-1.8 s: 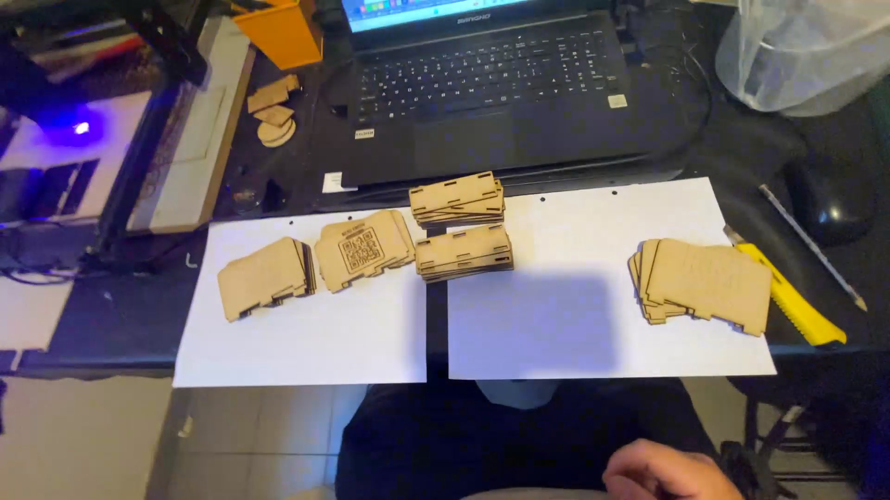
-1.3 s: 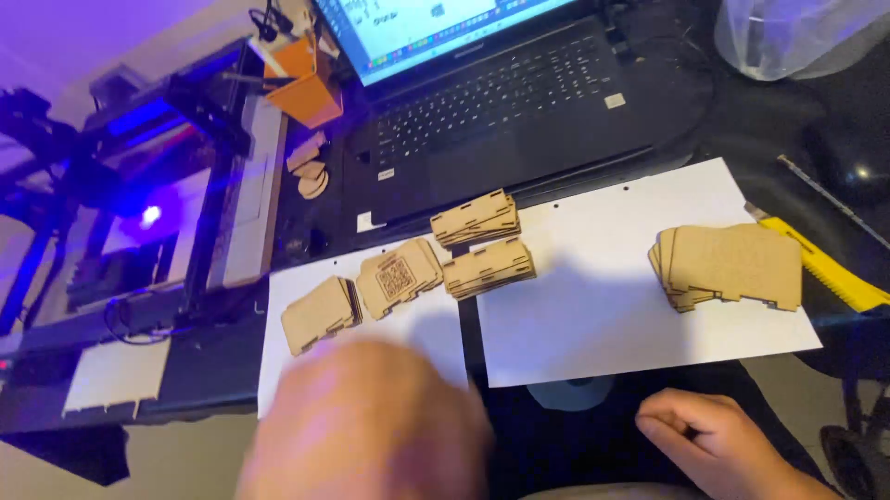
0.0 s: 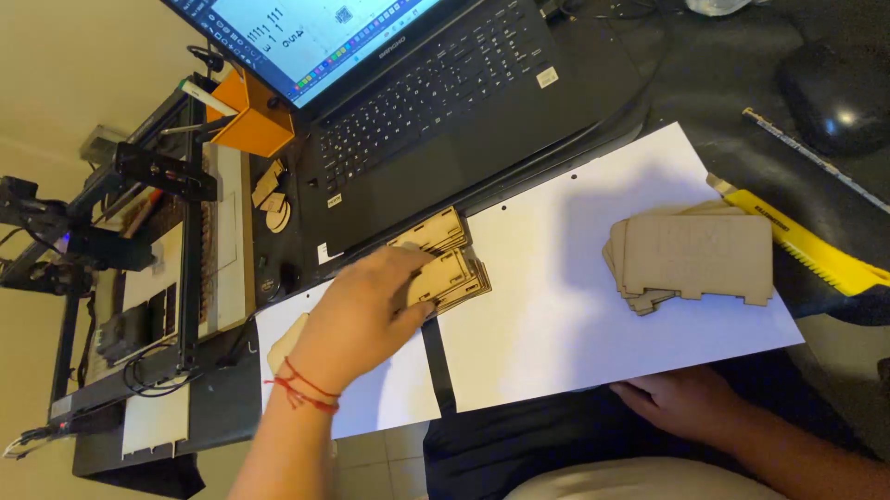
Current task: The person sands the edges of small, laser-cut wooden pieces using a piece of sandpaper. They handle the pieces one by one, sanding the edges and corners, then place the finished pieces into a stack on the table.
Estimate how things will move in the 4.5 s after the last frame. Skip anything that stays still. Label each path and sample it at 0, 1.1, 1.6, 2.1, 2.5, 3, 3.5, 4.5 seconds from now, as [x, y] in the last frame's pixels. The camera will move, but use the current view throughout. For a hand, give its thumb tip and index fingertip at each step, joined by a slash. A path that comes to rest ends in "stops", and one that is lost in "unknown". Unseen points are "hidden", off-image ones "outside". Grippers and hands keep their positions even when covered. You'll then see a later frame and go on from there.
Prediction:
rounded wooden panel with tabs: [698, 256] [698, 256] [698, 256] [639, 261] [602, 263] [591, 473] outside outside
dark gray sandpaper piece: hidden hidden hidden hidden hidden [761, 499] outside outside
left hand: [427, 307]/[431, 261] [422, 267]/[416, 232] [687, 316]/[687, 219] [629, 312]/[615, 240] [616, 320]/[588, 232] [564, 480]/[589, 467] outside outside
right hand: [616, 391]/[611, 371] [619, 386]/[615, 364] [615, 384]/[610, 368] [630, 388]/[636, 385] [685, 410]/[652, 386] outside outside outside

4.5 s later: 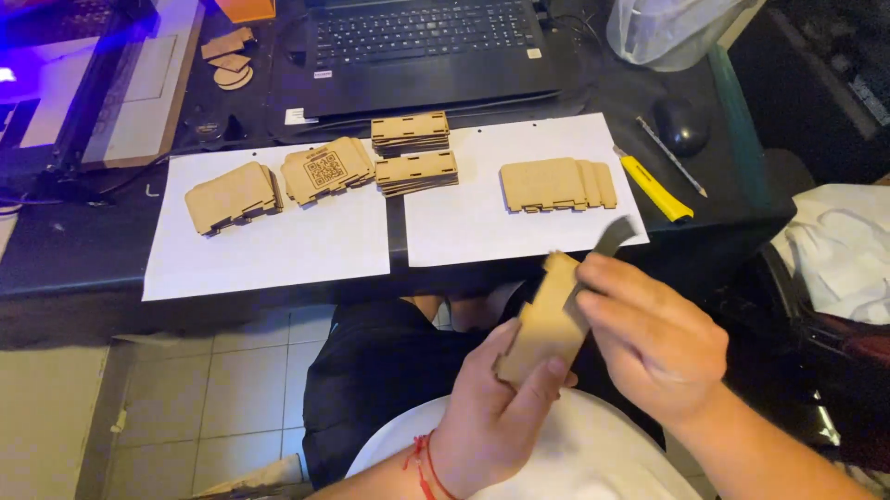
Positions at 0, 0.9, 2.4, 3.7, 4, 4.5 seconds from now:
rounded wooden panel with tabs: [547, 322] [559, 352] [542, 332] [541, 320] [539, 320] [547, 323]
dark gray sandpaper piece: [609, 242] [629, 242] [555, 298] [549, 294] [547, 297] [634, 265]
left hand: [561, 358]/[564, 363] [554, 363]/[560, 354] [533, 350]/[524, 350] [529, 340]/[523, 337] [527, 339]/[514, 350] [530, 338]/[518, 358]
right hand: [587, 317]/[580, 303] [589, 323]/[558, 306] [552, 345]/[533, 322] [565, 329]/[534, 299] [565, 344]/[524, 305] [652, 289]/[660, 285]

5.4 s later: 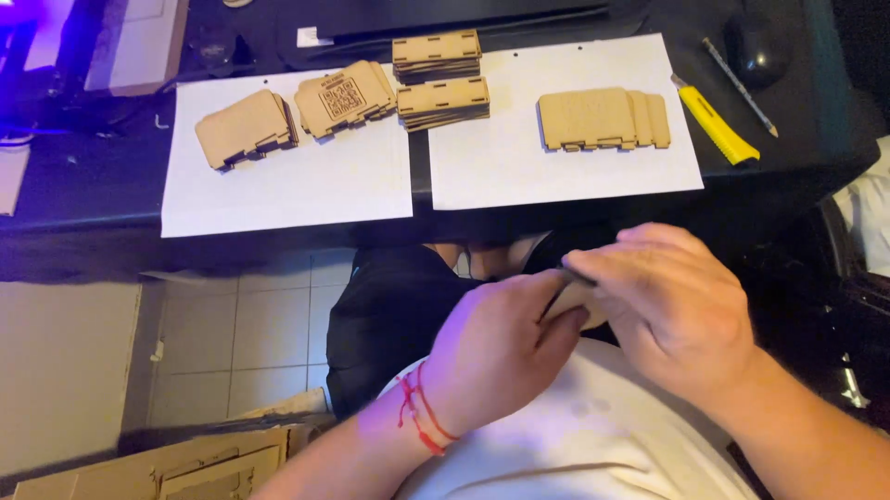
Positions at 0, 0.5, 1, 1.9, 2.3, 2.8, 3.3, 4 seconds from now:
rounded wooden panel with tabs: [573, 297] [565, 291] [552, 311] [558, 300] [559, 304] [544, 322] [474, 239] [536, 201]
dark gray sandpaper piece: [578, 275] [628, 259] [633, 230] [605, 287] [579, 303] [563, 325] [591, 313] [586, 252]
left hand: [579, 311]/[567, 314] [571, 300]/[575, 272] [567, 303]/[559, 311] [575, 302]/[570, 308] [580, 307]/[554, 331] [568, 314]/[559, 323] [452, 230]/[434, 157] [487, 187]/[475, 212]
right hand: [599, 282]/[576, 261] [624, 269]/[618, 256] [588, 314]/[561, 286] [619, 283]/[597, 275] [609, 308]/[579, 288] [586, 322]/[563, 297] [601, 318]/[588, 288] [583, 215]/[567, 255]

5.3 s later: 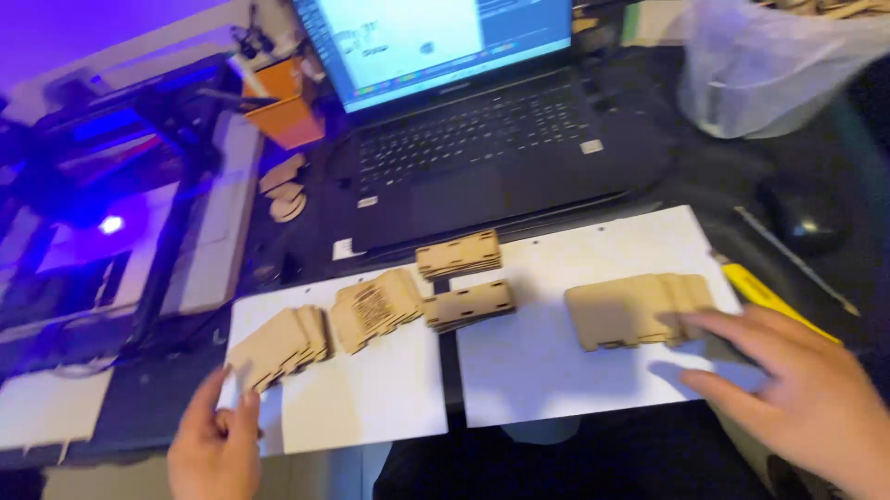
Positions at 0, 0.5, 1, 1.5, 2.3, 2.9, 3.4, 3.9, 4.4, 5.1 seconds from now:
rounded wooden panel with tabs: [619, 311] [617, 310] [617, 313] [626, 314] [657, 434] outside outside outside outside outside
dark gray sandpaper piece: [712, 347] [682, 324] [682, 322] [809, 352] [715, 464] outside outside outside outside outside
left hand: [252, 395]/[226, 368] [355, 423]/[353, 396] [458, 457]/[460, 431] [594, 383]/[586, 329] outside/[621, 382] outside outside outside outside outside
right hand: [688, 380]/[685, 316] [651, 347]/[646, 277] [652, 347]/[636, 276] [839, 361]/[789, 301] [715, 461]/[704, 439] outside outside outside outside outside

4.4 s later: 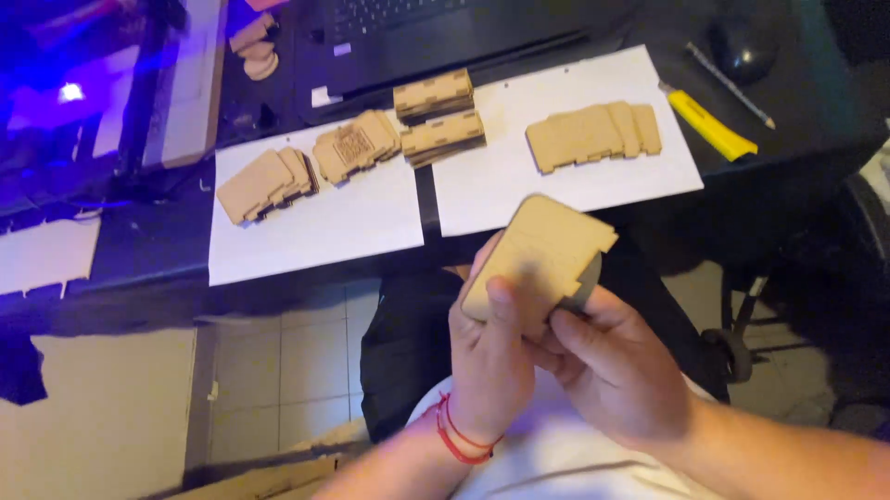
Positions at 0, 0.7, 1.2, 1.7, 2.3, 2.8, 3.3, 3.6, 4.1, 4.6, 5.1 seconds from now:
rounded wooden panel with tabs: [537, 264] [527, 262] [522, 265] [523, 274] [526, 291] [552, 299] [533, 310] [509, 333] [525, 310] [546, 302] [543, 314]
dark gray sandpaper piece: [584, 285] [567, 299] [657, 231] [571, 264] [600, 260] [597, 244] [591, 289] [557, 314] [562, 295] [568, 271] [588, 285]
left hand: [498, 283]/[535, 235] [485, 277]/[522, 236] [484, 279]/[491, 221] [477, 280]/[506, 225] [495, 315]/[519, 249] [548, 329]/[567, 267] [528, 324]/[501, 281] [500, 345]/[478, 319] [529, 311]/[538, 275] [553, 311]/[545, 301] [534, 332]/[539, 331]
right hand: [568, 307]/[522, 265] [569, 304]/[565, 257] [651, 240]/[644, 237] [541, 309]/[556, 290] [607, 264]/[613, 251] [605, 249]/[602, 230] [596, 275]/[606, 265] [568, 297]/[576, 289] [560, 291]/[568, 289] [580, 274]/[572, 259] [555, 345]/[521, 330]

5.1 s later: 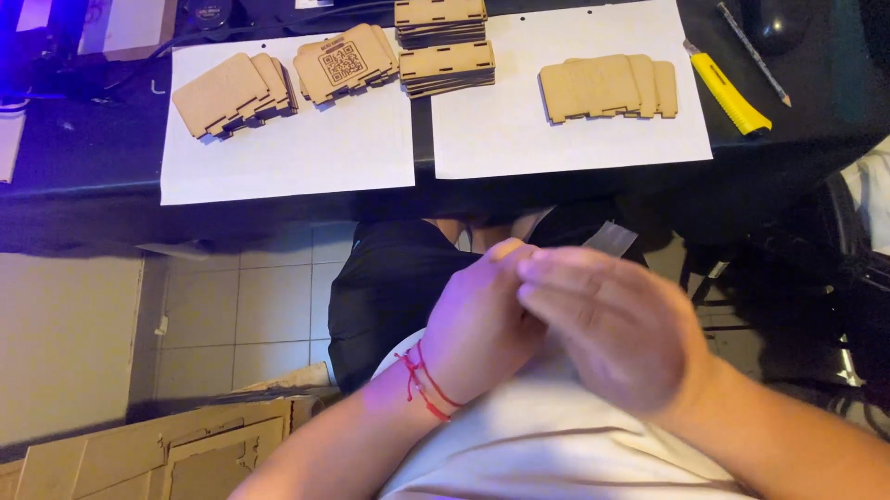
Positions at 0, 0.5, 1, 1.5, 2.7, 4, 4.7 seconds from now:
rounded wooden panel with tabs: [549, 271] [546, 283] [505, 269] [509, 263] [518, 262] [528, 262] [526, 257]
dark gray sandpaper piece: [608, 242] [584, 290] [528, 221] [524, 218] hidden hidden hidden
left hand: [532, 291]/[536, 290] [569, 295]/[561, 276] [504, 258]/[492, 274] [516, 265]/[508, 280] [520, 265]/[515, 295] [534, 267]/[527, 290] [536, 254]/[525, 275]
right hand: [563, 304]/[527, 284] [588, 263]/[579, 253] [534, 310]/[530, 295] [544, 300]/[542, 290] [544, 303]/[545, 297] [534, 301]/[536, 298] [537, 296]/[537, 292]

